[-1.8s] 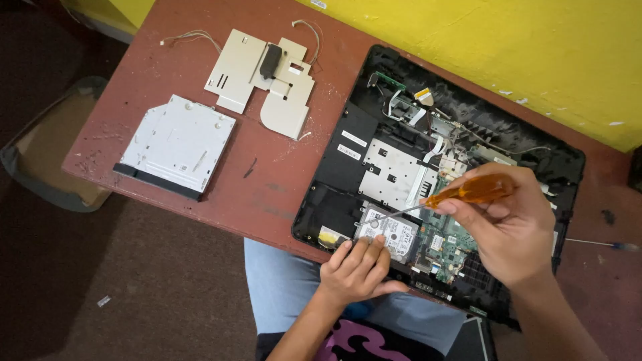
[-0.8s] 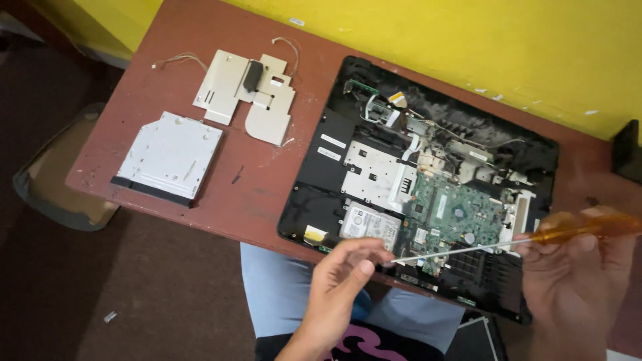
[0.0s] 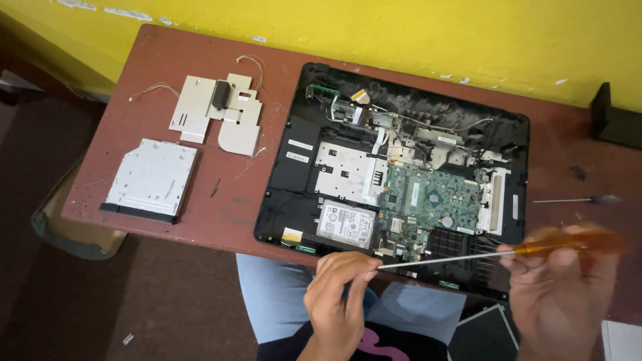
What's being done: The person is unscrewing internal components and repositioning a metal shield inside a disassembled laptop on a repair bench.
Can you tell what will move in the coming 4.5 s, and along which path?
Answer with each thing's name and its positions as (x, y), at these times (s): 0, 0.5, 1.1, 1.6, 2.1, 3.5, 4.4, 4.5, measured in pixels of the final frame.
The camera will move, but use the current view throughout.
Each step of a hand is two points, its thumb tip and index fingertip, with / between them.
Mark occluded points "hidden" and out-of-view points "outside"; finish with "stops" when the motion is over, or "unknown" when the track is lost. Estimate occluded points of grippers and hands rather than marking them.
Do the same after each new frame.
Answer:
orange-handled screwdriver: (510, 253) (488, 232) (384, 183) (361, 180) (356, 182) (302, 205) (314, 207) (298, 200)
left hand: (367, 267)/(375, 266) (352, 272)/(336, 243) (376, 275)/(347, 235) stops
right hand: (562, 252)/(573, 229) (533, 226)/(538, 207) (398, 173)/(418, 144) (367, 178)/(380, 147) (361, 179)/(374, 149) (306, 216)/(298, 171) (300, 221)/(308, 190) (307, 208)/(290, 168)

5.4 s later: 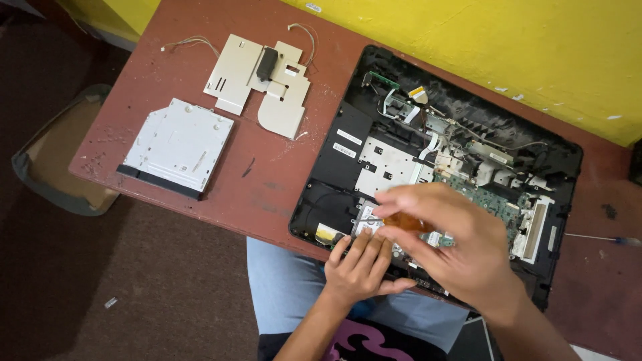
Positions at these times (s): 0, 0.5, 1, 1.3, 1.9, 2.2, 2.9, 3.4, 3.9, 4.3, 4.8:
orange-handled screwdriver: (391, 220) (392, 218) (393, 215) (391, 225) (392, 222) (394, 225) (394, 218) (395, 226) (393, 241) (396, 239) (399, 220)
right hand: (382, 236)/(388, 201) (390, 231)/(391, 191) (407, 226)/(395, 181) (375, 228)/(382, 200) (380, 228)/(389, 201) (406, 239)/(382, 207) (406, 230)/(395, 187) (370, 235)/(373, 217) (366, 254)/(400, 217) (413, 255)/(406, 212) (408, 239)/(421, 190)

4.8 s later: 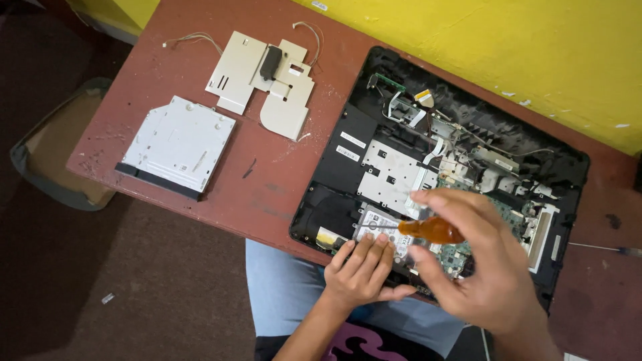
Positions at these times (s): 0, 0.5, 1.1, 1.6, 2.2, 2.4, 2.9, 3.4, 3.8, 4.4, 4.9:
orange-handled screwdriver: (406, 228) (400, 230) (401, 234) (416, 225) (411, 229) (412, 232) (407, 229) (399, 229) (396, 234) (469, 271) (640, 328)
right hand: (415, 248)/(430, 198) (400, 241)/(406, 212) (390, 249)/(403, 236) (422, 230)/(416, 207) (425, 236)/(411, 211) (405, 245)/(407, 223) (421, 240)/(397, 220) (397, 238)/(407, 220) (390, 250)/(399, 216) (462, 281)/(493, 258) (637, 341)/outside

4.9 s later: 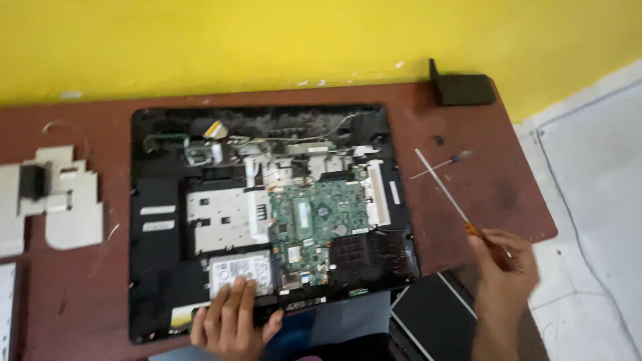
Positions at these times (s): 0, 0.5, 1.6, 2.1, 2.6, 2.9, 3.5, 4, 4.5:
orange-handled screwdriver: (468, 226) (430, 213) hidden hidden hidden hidden hidden hidden (425, 210)
metal shield plate with black pad: (35, 199) (35, 199) (35, 199) (37, 201) (5, 188) (83, 158) (362, 169) (383, 189) (357, 213)
left hand: (282, 310)/(252, 283) (283, 312)/(254, 281) (249, 292)/(252, 285) unknown
right hand: (472, 237)/(489, 238) (435, 226)/(445, 226) (43, 214)/(17, 170) (31, 201)/(9, 168) outside (79, 145)/(61, 107) (368, 163)/(367, 134) (388, 185)/(389, 157) (361, 206)/(355, 185)

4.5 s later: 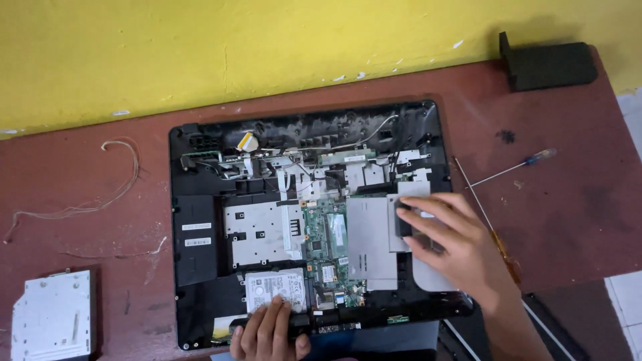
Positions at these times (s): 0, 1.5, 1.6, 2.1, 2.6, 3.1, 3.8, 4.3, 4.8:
metal shield plate with black pad: (401, 239) (352, 282) (342, 285) (356, 246) (362, 242) (363, 248) (363, 247) (358, 244) (358, 239)
left hand: (304, 333)/(288, 306) (304, 308)/(286, 246) (329, 339)/(286, 261) (367, 268)/(345, 220) (367, 261)/(347, 217) (368, 253)/(360, 222) (362, 248)/(366, 232) (357, 252)/(349, 245) (346, 260)/(338, 241)
right hand: (406, 232)/(398, 211) (360, 290)/(349, 269) (352, 293)/(337, 277) (362, 246)/(352, 223) (429, 258)/(435, 229) (397, 304)/(404, 264) (398, 289)/(399, 268) (365, 256)/(356, 221) (363, 247)/(352, 217)

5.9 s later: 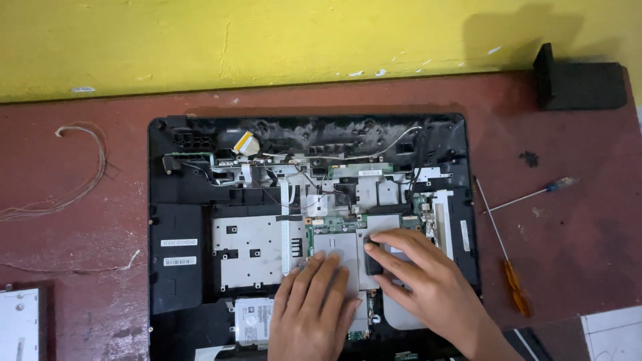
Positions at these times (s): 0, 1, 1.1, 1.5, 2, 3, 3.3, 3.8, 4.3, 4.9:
orange-handled screwdriver: (505, 255) (505, 255) (505, 255) (505, 255) (499, 255) (464, 219) (448, 199) (423, 197) (408, 202) (387, 226)
left hand: (361, 298)/(347, 271) (360, 302)/(348, 269) (358, 299)/(348, 269) (356, 300)/(348, 270) (359, 299)/(349, 271) (349, 304)/(371, 271) (356, 304)/(381, 267) (401, 320)/(384, 264) (396, 314)/(384, 260) (396, 315)/(383, 261)
right hand: (374, 276)/(363, 244) (397, 290)/(406, 238) (395, 288)/(403, 238) (430, 293)/(446, 257) (506, 294)/(522, 283) (506, 218)/(554, 180) (479, 197)/(521, 153) (449, 207)/(460, 155) (423, 210)/(434, 163) (390, 257)/(384, 210)

